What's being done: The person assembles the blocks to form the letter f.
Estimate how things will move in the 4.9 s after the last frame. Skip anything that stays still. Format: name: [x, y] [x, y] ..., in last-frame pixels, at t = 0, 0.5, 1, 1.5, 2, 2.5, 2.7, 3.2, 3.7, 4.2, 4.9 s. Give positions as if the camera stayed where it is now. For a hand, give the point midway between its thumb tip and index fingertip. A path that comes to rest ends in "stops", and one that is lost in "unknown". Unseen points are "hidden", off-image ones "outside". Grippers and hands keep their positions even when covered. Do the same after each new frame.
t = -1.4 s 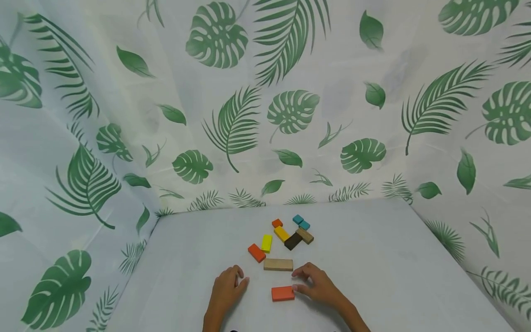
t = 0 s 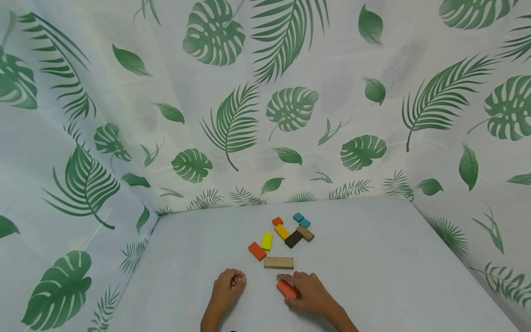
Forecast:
salmon pink block: [287, 290] [290, 291] [288, 298] [289, 301] [289, 303] stops
left hand: [254, 277] [254, 277] [254, 278] [254, 278] [255, 279] [273, 291] [286, 298] [299, 299] stops
right hand: [289, 288] [295, 289] [297, 296] [297, 297] [297, 298] [296, 291] [297, 289] [302, 274] [302, 264] [295, 264] [295, 262]

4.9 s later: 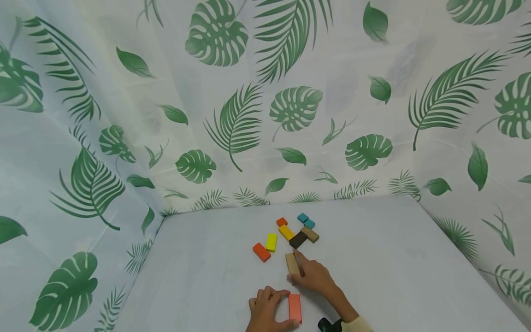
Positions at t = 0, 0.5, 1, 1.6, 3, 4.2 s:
long light wooden block: [293, 267] [293, 271] [292, 275] stops
right hand: [299, 263] [300, 266] [300, 271] [302, 272] stops

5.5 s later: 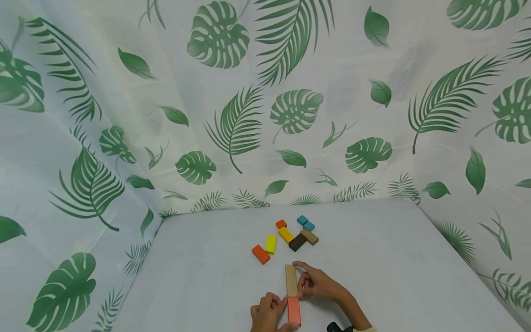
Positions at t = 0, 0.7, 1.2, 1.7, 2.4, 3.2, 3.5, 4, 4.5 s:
dark brown block: [297, 243] [297, 243] [297, 243] [296, 243] [300, 248] [297, 252] stops
left hand: [301, 308] [301, 308] [301, 297] stops
right hand: [304, 277] [303, 277] [304, 269] [306, 244] [310, 250] [302, 253] stops

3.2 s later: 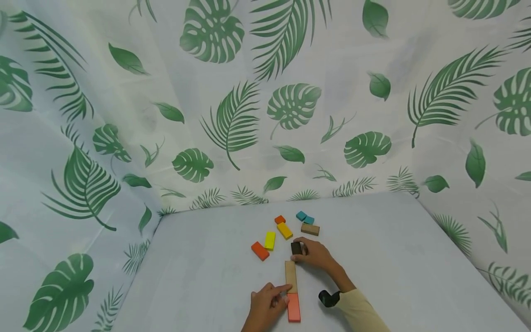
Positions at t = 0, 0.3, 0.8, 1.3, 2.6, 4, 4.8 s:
left hand: [300, 291] [300, 292] [300, 291] [300, 292] [302, 302] stops

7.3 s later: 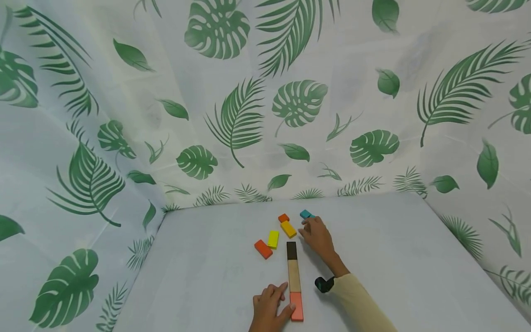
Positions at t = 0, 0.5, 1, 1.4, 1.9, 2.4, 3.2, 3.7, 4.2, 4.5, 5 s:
golden yellow block: [289, 229] [291, 227] [306, 228] [308, 237] [305, 243] stops
left hand: [300, 292] [301, 292] [300, 291] [303, 293] [308, 302] [308, 301] [309, 301] [309, 301] [309, 301] [309, 301] [305, 293]
right hand: [310, 227] [303, 230] [318, 229] [318, 239] [315, 244] [315, 245] [315, 246] [315, 246] [315, 246] [315, 246] [317, 239]

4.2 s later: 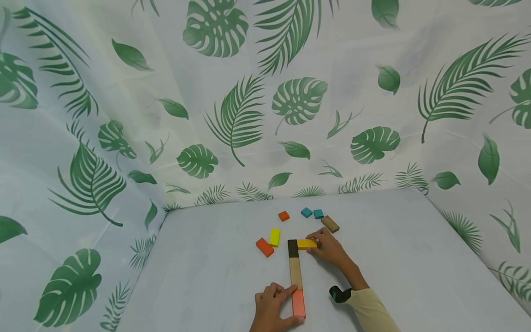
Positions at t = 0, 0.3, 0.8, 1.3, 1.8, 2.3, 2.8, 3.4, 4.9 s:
red-orange rectangular block: [265, 247] [265, 247] [265, 247] [265, 247] [264, 239] [275, 242] stops
left hand: [311, 299] [311, 298] [306, 291] [289, 267] [290, 251] [285, 243] stops
right hand: [316, 243] [316, 243] [318, 237] [305, 258] stops

